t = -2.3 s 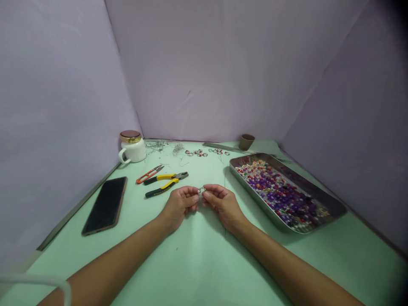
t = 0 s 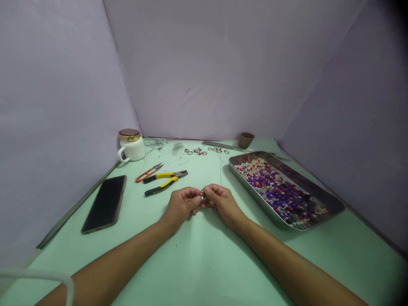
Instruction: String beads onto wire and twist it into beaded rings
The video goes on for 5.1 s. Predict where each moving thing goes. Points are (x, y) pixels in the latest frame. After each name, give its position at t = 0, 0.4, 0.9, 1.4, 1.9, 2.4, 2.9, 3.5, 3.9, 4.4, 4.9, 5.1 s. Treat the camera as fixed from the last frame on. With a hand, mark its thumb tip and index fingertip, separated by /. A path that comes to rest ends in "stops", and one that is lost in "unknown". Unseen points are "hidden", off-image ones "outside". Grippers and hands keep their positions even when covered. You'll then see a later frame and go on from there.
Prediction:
right hand: (203, 189)/(204, 196) (203, 188)/(203, 196) (204, 188)/(201, 195) (204, 190)/(202, 190) (200, 198)/(201, 197) (202, 199)/(202, 200) (202, 200)/(202, 201) (202, 199)/(201, 199) (203, 194)/(203, 189) (201, 198)/(201, 189) (199, 200)/(200, 197) (199, 201)/(200, 200)

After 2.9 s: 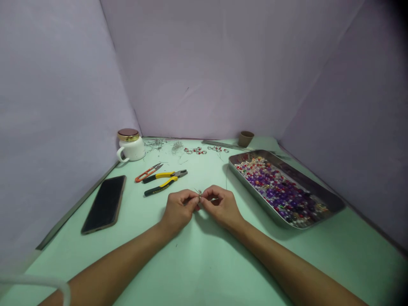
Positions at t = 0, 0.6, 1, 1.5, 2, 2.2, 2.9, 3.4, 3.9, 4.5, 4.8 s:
left hand: (199, 200)/(201, 203) (201, 196)/(200, 199) (201, 198)/(201, 197) (200, 194)/(199, 194) (199, 194)/(200, 191) (200, 195)/(200, 191) (199, 194)/(200, 192) (198, 192)/(199, 191) (197, 192)/(198, 196) (199, 194)/(197, 199) (199, 195)/(198, 199)
right hand: (202, 199)/(202, 200) (202, 199)/(201, 199) (203, 194)/(203, 189) (201, 197)/(201, 189) (198, 200)/(200, 197) (199, 201)/(200, 199) (201, 195)/(200, 194) (200, 199)/(201, 197) (198, 199)/(201, 196) (199, 201)/(199, 191) (201, 197)/(201, 194)

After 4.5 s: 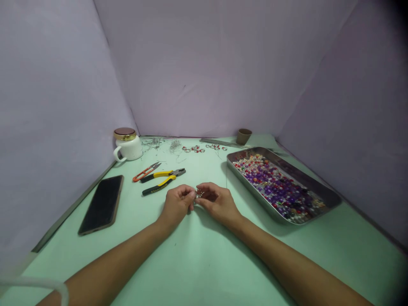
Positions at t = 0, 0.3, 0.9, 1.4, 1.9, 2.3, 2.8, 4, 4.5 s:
right hand: (197, 199)/(197, 189) (200, 195)/(199, 193) (197, 194)/(202, 192) (198, 197)/(196, 185) (201, 190)/(195, 188) (201, 190)/(195, 189) (200, 191)/(193, 188) (199, 195)/(197, 195) (200, 198)/(197, 198)

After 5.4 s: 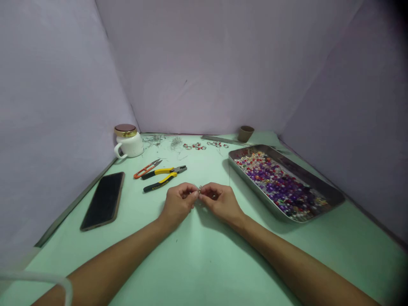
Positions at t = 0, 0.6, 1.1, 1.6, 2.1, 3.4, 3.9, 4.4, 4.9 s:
right hand: (200, 195)/(199, 194) (199, 196)/(196, 194) (200, 195)/(195, 192) (203, 190)/(199, 186) (203, 188)/(202, 184) (201, 195)/(201, 196) stops

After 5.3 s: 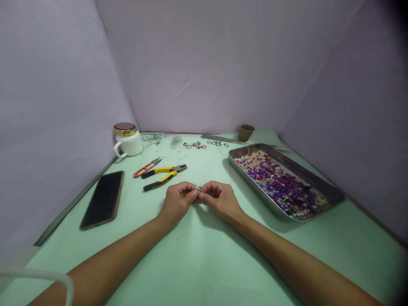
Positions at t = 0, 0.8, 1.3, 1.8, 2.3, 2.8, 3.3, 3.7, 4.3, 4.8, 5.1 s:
left hand: (200, 192)/(198, 195) (199, 194)/(197, 198) (199, 191)/(197, 193) (198, 192)/(198, 194) (199, 191)/(198, 193) (197, 194)/(198, 196) (198, 189)/(199, 193) (195, 185)/(198, 190) (197, 191)/(199, 194) (185, 189)/(190, 187) (191, 193)/(197, 191)
right hand: (199, 194)/(201, 194) (200, 195)/(203, 197) (198, 194)/(200, 194) (200, 194)/(201, 194) (199, 195)/(201, 193) (201, 194)/(201, 195) (204, 185)/(201, 183) (200, 188)/(201, 188) (207, 184)/(204, 182) (210, 184)/(208, 181) (202, 203)/(199, 194)

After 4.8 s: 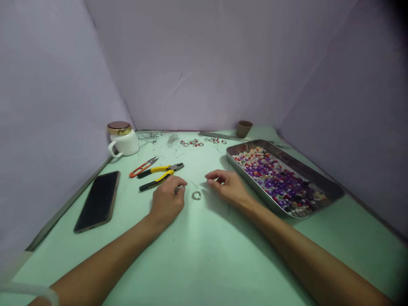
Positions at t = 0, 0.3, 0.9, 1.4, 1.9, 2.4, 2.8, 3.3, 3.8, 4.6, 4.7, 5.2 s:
left hand: (182, 188)/(187, 186) (187, 193)/(194, 190) (192, 195)/(194, 197) (192, 199)/(194, 199) (191, 203)/(191, 209) (195, 201)/(198, 202) (197, 189)/(197, 193) (196, 192)/(196, 194) (196, 195)/(196, 197) (197, 189)/(195, 191) (198, 190)/(196, 192) (200, 194)/(197, 198)
right hand: (208, 182)/(205, 179) (199, 202)/(196, 193) (200, 189)/(198, 196) (196, 199)/(196, 200) (203, 204)/(199, 205) (205, 200)/(200, 201) (201, 189)/(201, 188) (201, 192)/(196, 192) (201, 195)/(196, 196) (198, 190)/(198, 189) (198, 190)/(197, 190) (199, 192)/(197, 193)

